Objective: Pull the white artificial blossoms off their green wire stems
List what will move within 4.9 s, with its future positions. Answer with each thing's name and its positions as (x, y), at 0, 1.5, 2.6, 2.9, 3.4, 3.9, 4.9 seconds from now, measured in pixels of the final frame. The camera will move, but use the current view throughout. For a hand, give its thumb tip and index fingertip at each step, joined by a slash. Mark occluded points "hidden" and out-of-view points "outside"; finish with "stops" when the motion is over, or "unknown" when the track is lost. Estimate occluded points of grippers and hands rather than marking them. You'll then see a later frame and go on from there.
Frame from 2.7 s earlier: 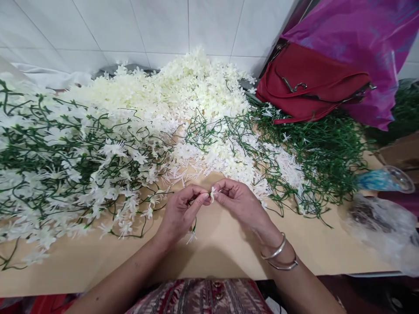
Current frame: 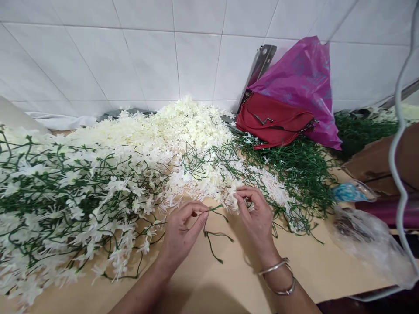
green wire stem: (208, 210) (209, 214) (192, 213) (196, 229) (186, 224) (188, 222) (195, 227)
green wire stem: (205, 227) (194, 264) stops
white artificial blossom: hidden (226, 198) (218, 205) (215, 214) (200, 206) (201, 203) (212, 211)
left hand: (205, 212)/(207, 214) (207, 213)/(211, 216) (205, 209)/(203, 206) (208, 214)/(211, 209) (199, 206)/(199, 205) (199, 204)/(200, 205) (209, 209)/(211, 212)
right hand: (239, 195)/(237, 197) (232, 199)/(227, 197) (226, 202)/(226, 200) (218, 207)/(220, 206) (231, 199)/(227, 199) (230, 201)/(227, 205) (216, 211)/(217, 220)

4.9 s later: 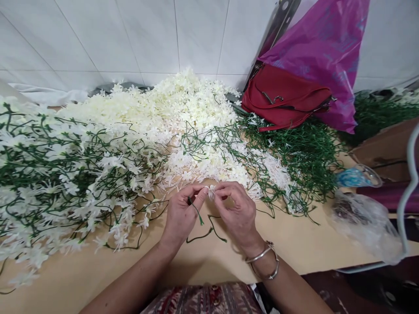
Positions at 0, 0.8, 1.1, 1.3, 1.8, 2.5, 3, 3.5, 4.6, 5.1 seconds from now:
green wire stem: (194, 206) (196, 206) (195, 204) (196, 204) (199, 207) (193, 206) (196, 193) hidden (196, 195) (200, 194)
white artificial blossom: (211, 191) (209, 190) (210, 188) (211, 188) (213, 190) (220, 189) (224, 186) (216, 220) (222, 191) (218, 194)
left hand: (208, 189)/(210, 192) (206, 188)/(208, 189) (206, 186)/(208, 191) (207, 188)/(210, 190) (209, 190)/(211, 190) (208, 190)/(210, 185) (202, 184)/(209, 184) (204, 191)/(213, 177) (207, 188)/(206, 191) (211, 192)/(212, 192)
right hand: (216, 191)/(216, 199) (215, 191)/(219, 201) (216, 191)/(220, 199) (215, 192)/(219, 201) (215, 190)/(217, 195) (221, 186)/(220, 187) (223, 183)/(223, 186) (218, 212)/(217, 215) (221, 188)/(221, 189) (216, 191)/(216, 192)

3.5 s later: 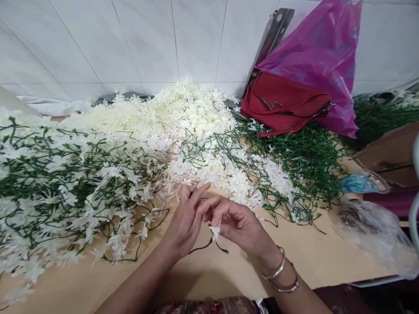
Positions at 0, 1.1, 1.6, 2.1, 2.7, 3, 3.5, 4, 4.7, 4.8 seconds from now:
green wire stem: hidden (196, 204) (199, 203) (197, 216) (199, 216) (198, 214) (199, 214) (198, 213) (192, 223) (190, 226)
white artificial blossom: (215, 232) (221, 200) (218, 203) (213, 202) (212, 203) (211, 201) (212, 201) (212, 202) (215, 210) (213, 208)
left hand: (204, 200)/(213, 185) (207, 197)/(206, 199) (211, 201)/(212, 201) (210, 198)/(209, 206) (207, 200)/(207, 205) (209, 199)/(208, 204) (209, 199)/(210, 204) (209, 202)/(212, 207) (199, 193)/(200, 193) (198, 193)/(200, 192)
right hand: (217, 224)/(217, 226) (221, 197)/(221, 198) (216, 200)/(216, 201) (211, 200)/(213, 202) (211, 198)/(213, 201) (209, 197)/(213, 200) (211, 196)/(214, 199) (210, 199)/(216, 202) (217, 215)/(222, 208) (215, 214)/(219, 206)

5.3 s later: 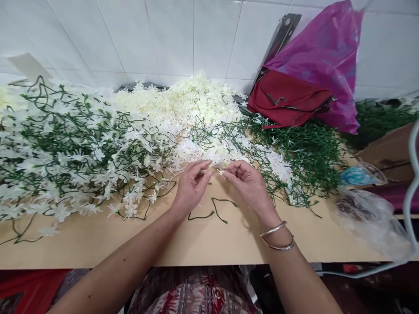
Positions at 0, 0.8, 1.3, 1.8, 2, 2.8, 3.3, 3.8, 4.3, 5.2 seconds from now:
green wire stem: (200, 185) (204, 186) (204, 186) (204, 186) (204, 186) (204, 186) (215, 193) (209, 183) (203, 181) (209, 191)
white artificial blossom: hidden (202, 167) (208, 169) (218, 172) (218, 175) (237, 165) (235, 165) (234, 166) (234, 166) (215, 168)
left hand: (212, 171)/(213, 161) (202, 166)/(200, 165) (210, 169)/(207, 169) (216, 175)/(218, 172) (215, 176)/(220, 173) (204, 174)/(204, 167) (213, 192)/(210, 195) (217, 186)/(213, 190) (211, 178)/(214, 175) (211, 197)/(209, 195)
right hand: (223, 173)/(226, 172) (200, 207)/(203, 207) (219, 175)/(220, 176) (220, 174)/(225, 173) (220, 174)/(224, 166) (238, 165)/(241, 169) (235, 166)/(239, 169) (234, 166)/(236, 168) (232, 165)/(234, 167) (215, 164)/(218, 166)

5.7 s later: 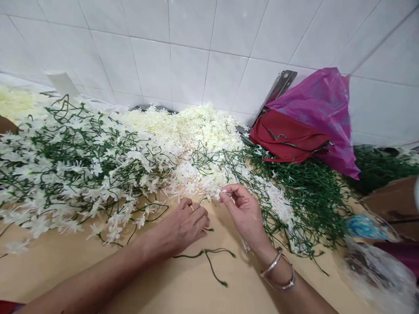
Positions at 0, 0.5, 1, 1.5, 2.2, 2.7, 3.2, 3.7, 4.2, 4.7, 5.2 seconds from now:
green wire stem: (203, 218) (204, 220) (194, 189) (189, 218) (188, 223) (189, 225) (189, 224) (191, 224) (191, 221) (185, 205) hidden
white artificial blossom: hidden hidden hidden (200, 239) (198, 242) (201, 244) (201, 241) (202, 240) (202, 239) (205, 216) hidden
white artificial blossom: (221, 194) (221, 192) (213, 195) (212, 204) (210, 203) (206, 206) (205, 206) (206, 206) (204, 205) (199, 189) hidden
left hand: (204, 226)/(202, 224) (207, 226)/(204, 225) (197, 193)/(200, 185) (203, 202)/(203, 208) (203, 205)/(202, 209) (203, 205)/(200, 212) (203, 205)/(201, 211) (204, 205)/(202, 211) (204, 204)/(203, 210) (193, 186)/(195, 188) unknown
right hand: (220, 192)/(222, 194) (221, 190)/(223, 192) (215, 196)/(217, 195) (210, 202)/(211, 199) (208, 202)/(211, 202) (204, 204)/(207, 207) (202, 204)/(206, 208) (203, 204)/(207, 208) (202, 201)/(207, 205) (213, 193)/(211, 194) (206, 200)/(206, 200)

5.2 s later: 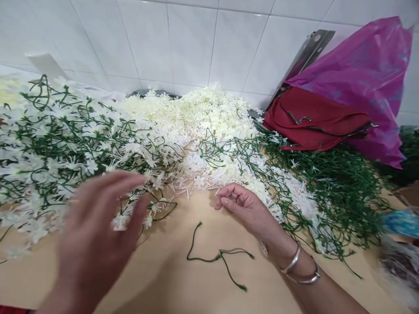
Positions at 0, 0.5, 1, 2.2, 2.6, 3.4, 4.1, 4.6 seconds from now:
green wire stem: (192, 258) (196, 219) (198, 211) (207, 222) stops
white artificial blossom: hidden hidden hidden hidden hidden (219, 190) (227, 191) (229, 193)
right hand: (219, 198)/(219, 196) (222, 197)/(216, 194) (225, 196)/(223, 200) (231, 191)/(230, 194) (226, 195)/(227, 200) (227, 196)/(229, 201) (229, 195)/(230, 200) (229, 194)/(231, 191)

